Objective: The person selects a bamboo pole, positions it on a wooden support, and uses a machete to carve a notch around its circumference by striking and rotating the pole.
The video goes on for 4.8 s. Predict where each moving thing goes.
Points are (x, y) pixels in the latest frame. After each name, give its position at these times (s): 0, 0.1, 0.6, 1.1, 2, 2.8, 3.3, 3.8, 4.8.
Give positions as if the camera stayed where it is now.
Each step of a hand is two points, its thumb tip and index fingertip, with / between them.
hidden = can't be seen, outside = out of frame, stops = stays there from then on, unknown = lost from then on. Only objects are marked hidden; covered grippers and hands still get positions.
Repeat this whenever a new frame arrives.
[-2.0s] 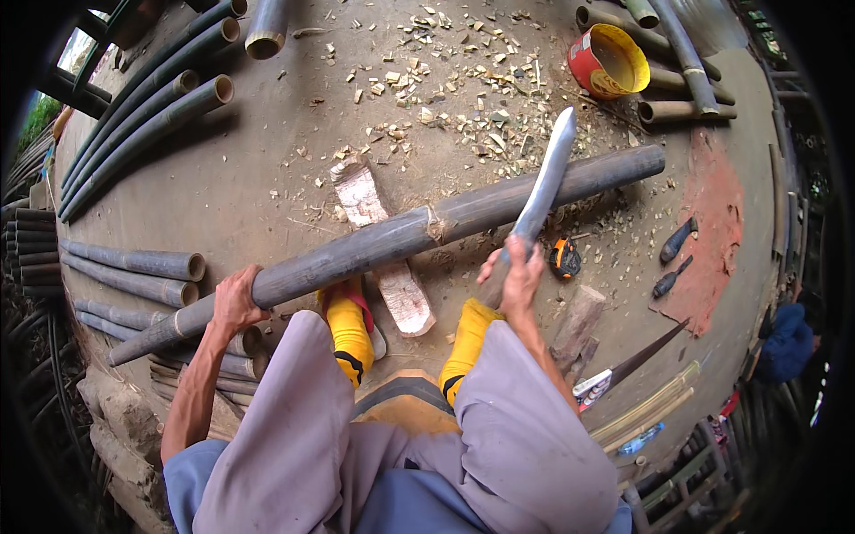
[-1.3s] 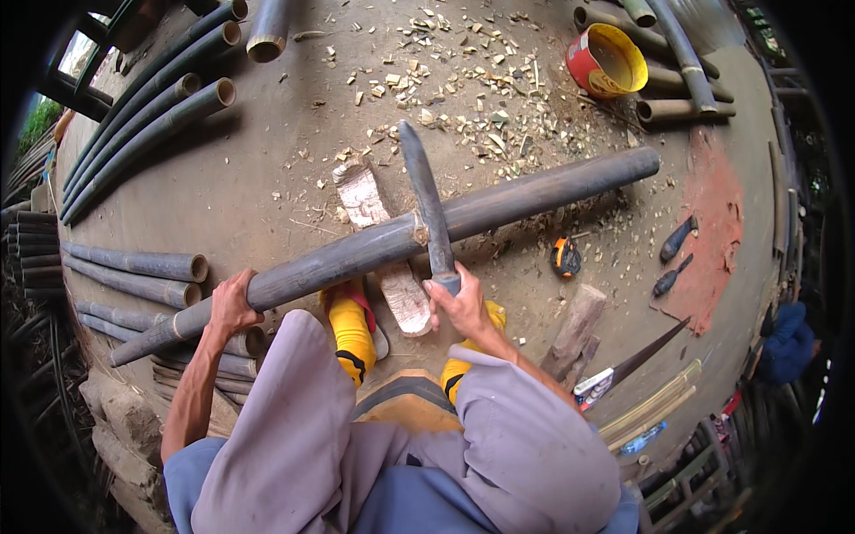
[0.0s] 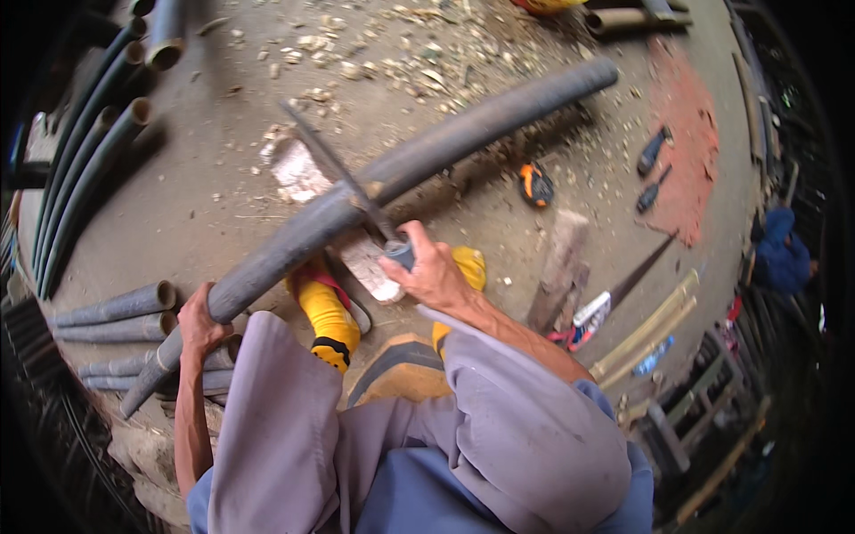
long dark bamboo pole: (334, 214) (317, 217) (314, 217) (322, 222) (329, 220) (330, 214) (326, 219) (325, 219) (333, 211)
machete with grey handle: (355, 195) (323, 236) (343, 239) (373, 221) (349, 175) (404, 153) (353, 197) (337, 228) (400, 150)
left hand: (227, 324)/(217, 293) (224, 326)/(214, 295) (225, 329)/(212, 297) (230, 329)/(217, 297) (233, 330)/(222, 296) (244, 310)/(226, 277) (254, 303)/(242, 270) stops
right hand: (385, 266)/(399, 238) (375, 286)/(382, 247) (397, 284)/(408, 258) (419, 285)/(429, 253) (367, 252)/(389, 228) (395, 225)/(417, 212) (377, 265)/(396, 242) (385, 277)/(401, 253) (397, 219)/(418, 205)

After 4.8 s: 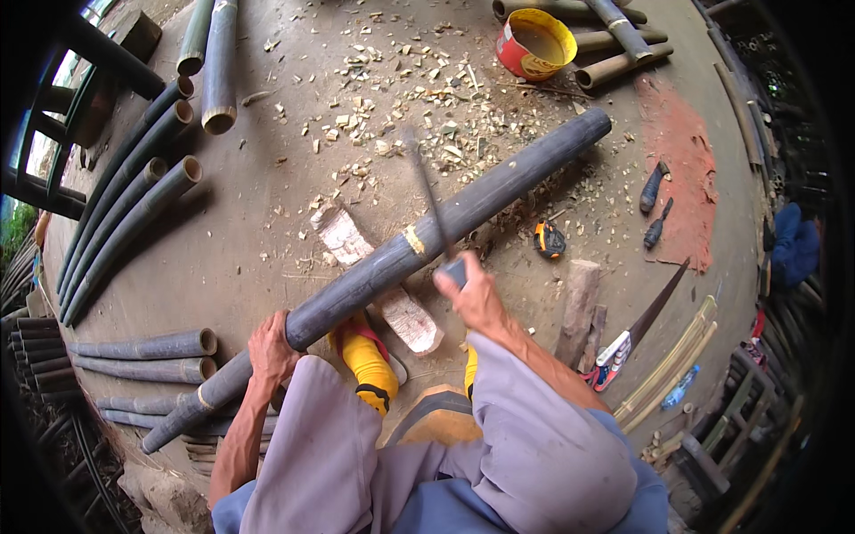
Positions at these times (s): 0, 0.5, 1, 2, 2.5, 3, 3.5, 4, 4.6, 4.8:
machete with grey handle: (434, 218) (427, 216) (411, 243) (392, 263) (427, 213) (428, 209) (402, 245) (374, 277) (394, 261) (399, 249)
right hand: (434, 277)/(450, 266) (436, 281)/(454, 264) (433, 295)/(449, 276) (417, 320)/(433, 301) (436, 275)/(454, 267) (438, 276)/(456, 260) (430, 302)/(447, 282) (420, 324)/(434, 298) (438, 299)/(454, 284) (433, 308)/(449, 291)

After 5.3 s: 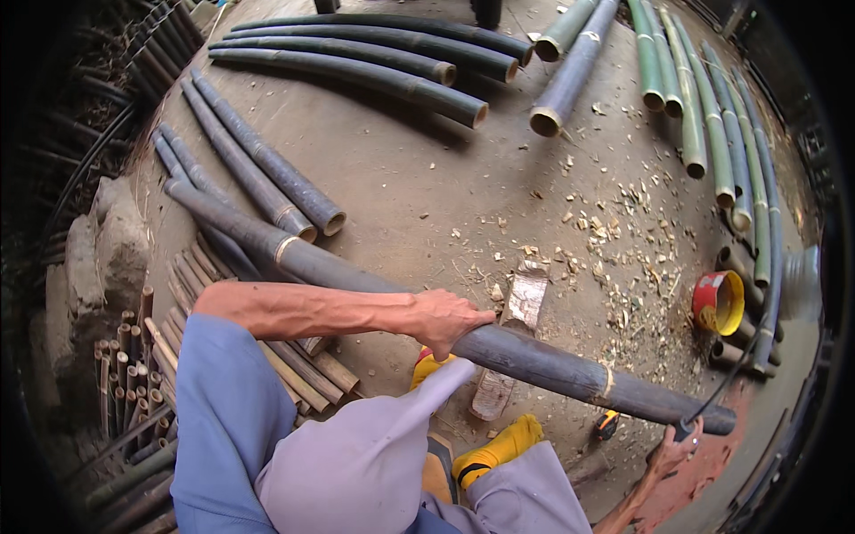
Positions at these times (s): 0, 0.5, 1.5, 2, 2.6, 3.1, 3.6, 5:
long dark bamboo pole: (421, 316) (408, 227) (381, 225) (381, 220) (381, 225) (378, 228) (369, 223) (378, 230)
machete with grey handle: (715, 395) (717, 437) (577, 362) (557, 362) (548, 340) (517, 334) (521, 321) (527, 326)
left hand: (438, 359)/(477, 326) (417, 255)/(458, 239) (414, 287)/(446, 267) (439, 303)/(468, 281) (444, 304)/(472, 290) (432, 318)/(469, 298) (401, 291)/(427, 264) (400, 283)/(427, 258)
right hand: (674, 431)/(698, 418) (681, 464)/(702, 460) (523, 397)/(539, 389) (501, 384)/(514, 378) (504, 381)/(526, 372) (513, 391)/(535, 380) (531, 393)/(553, 376) (529, 396)/(553, 383)

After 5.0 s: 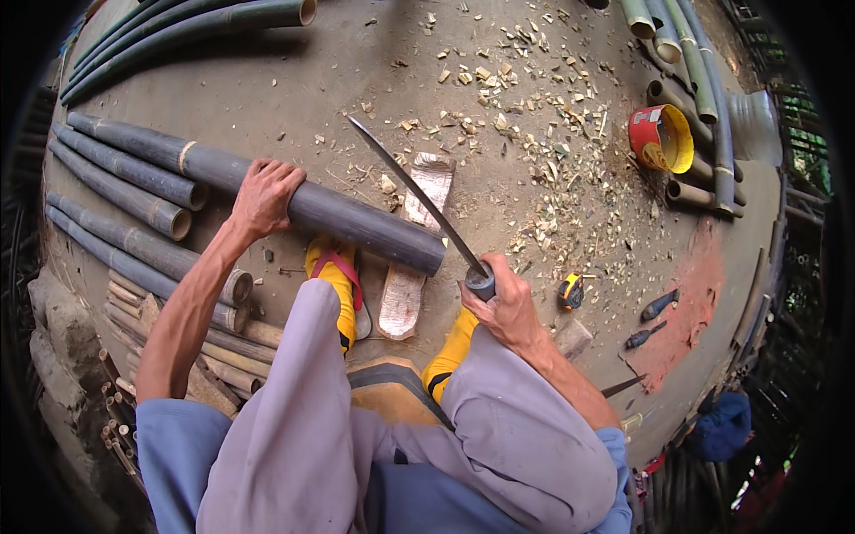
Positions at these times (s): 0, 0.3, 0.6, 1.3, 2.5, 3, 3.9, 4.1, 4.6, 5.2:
machete with grey handle: (430, 210) (444, 224) (446, 222) (434, 195) (437, 219) (423, 200) (435, 218) (433, 201) (437, 215) (422, 216)
left hand: (284, 216)/(300, 178) (292, 213)/(301, 178) (323, 226)/(334, 196) (312, 230)/(330, 192) (312, 224)/(333, 186) (318, 210)/(329, 187) (320, 227)/(345, 189) (324, 223)/(345, 190) (329, 218)/(346, 184) (327, 227)/(347, 189)
right hand: (463, 288)/(485, 265) (475, 279)/(490, 261) (480, 280)/(490, 256) (463, 283)/(487, 257) (469, 272)/(483, 250) (459, 284)/(481, 260) (470, 280)/(483, 252) (459, 284)/(481, 258) (475, 271)/(489, 253) (467, 279)/(484, 260)

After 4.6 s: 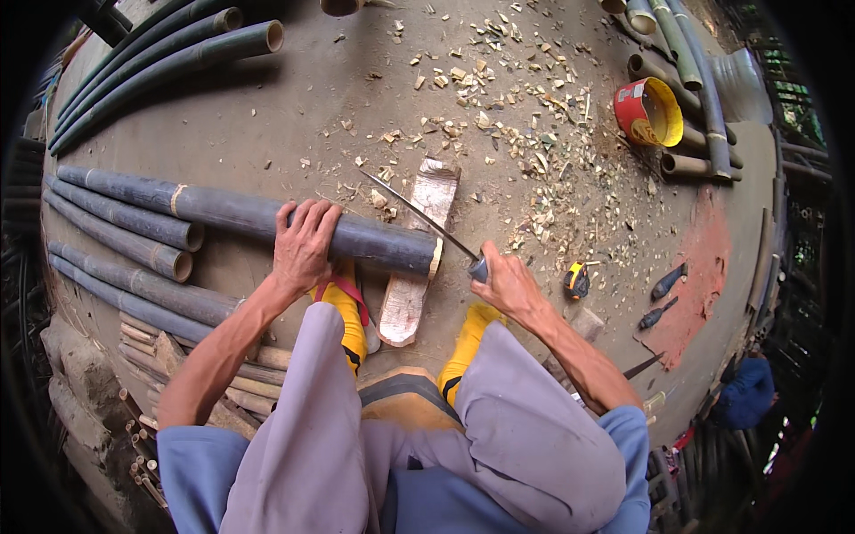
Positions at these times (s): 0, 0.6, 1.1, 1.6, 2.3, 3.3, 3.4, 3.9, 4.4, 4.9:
machete with grey handle: (432, 224) (417, 227) (421, 217) (420, 223) (416, 223) (412, 207) (433, 228) (421, 206) (428, 225) (425, 205)
right hand: (476, 275)/(487, 255) (469, 284)/(483, 264) (465, 290)/(483, 265) (468, 279)/(485, 260) (470, 282)/(484, 265) (463, 285)/(483, 264) (472, 281)/(486, 262) (468, 287)/(489, 265) (475, 283)/(489, 258) (471, 280)/(489, 262)

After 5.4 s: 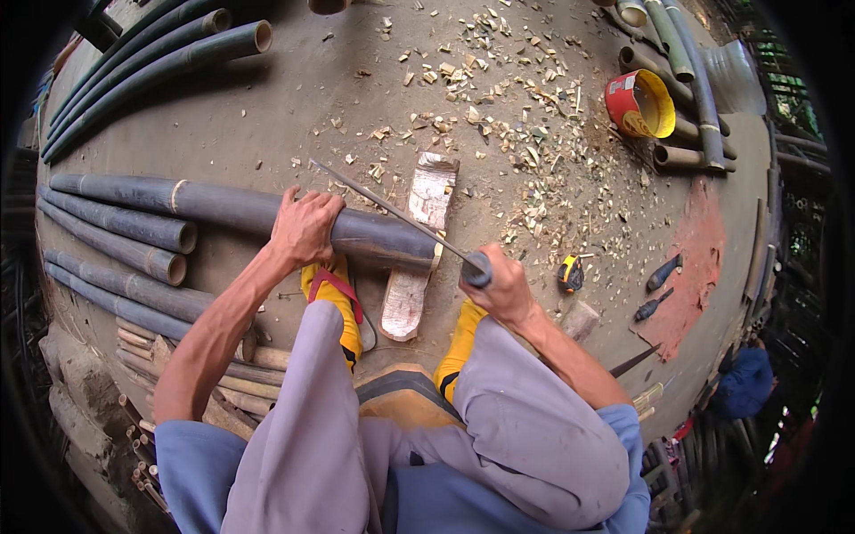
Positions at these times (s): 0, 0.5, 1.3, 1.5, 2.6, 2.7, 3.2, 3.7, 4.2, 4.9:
long dark bamboo pole: (238, 208) (235, 209) (236, 210) (238, 208) (256, 244) (244, 245) (270, 249) (343, 156) (404, 144) (533, 146)
machete with grey handle: (407, 222) (428, 213) (424, 188) (436, 218) stops
left hand: (322, 249)/(332, 212) (323, 243)/(338, 205) (327, 231)/(336, 202) (328, 226)/(336, 201) (235, 233)/(249, 222) (253, 249)/(273, 234) (286, 251)/(309, 242) (488, 334)/(489, 269) (543, 395)/(537, 328) (571, 349)/(560, 325)
right hand: (465, 274)/(481, 254) (470, 276)/(483, 256) (465, 276)/(484, 258) (476, 275)/(488, 257) (472, 312)/(467, 243) (487, 339)/(479, 279) (567, 376)/(586, 342) (555, 427)/(583, 412) (549, 451)/(576, 442) (484, 475)/(515, 466)

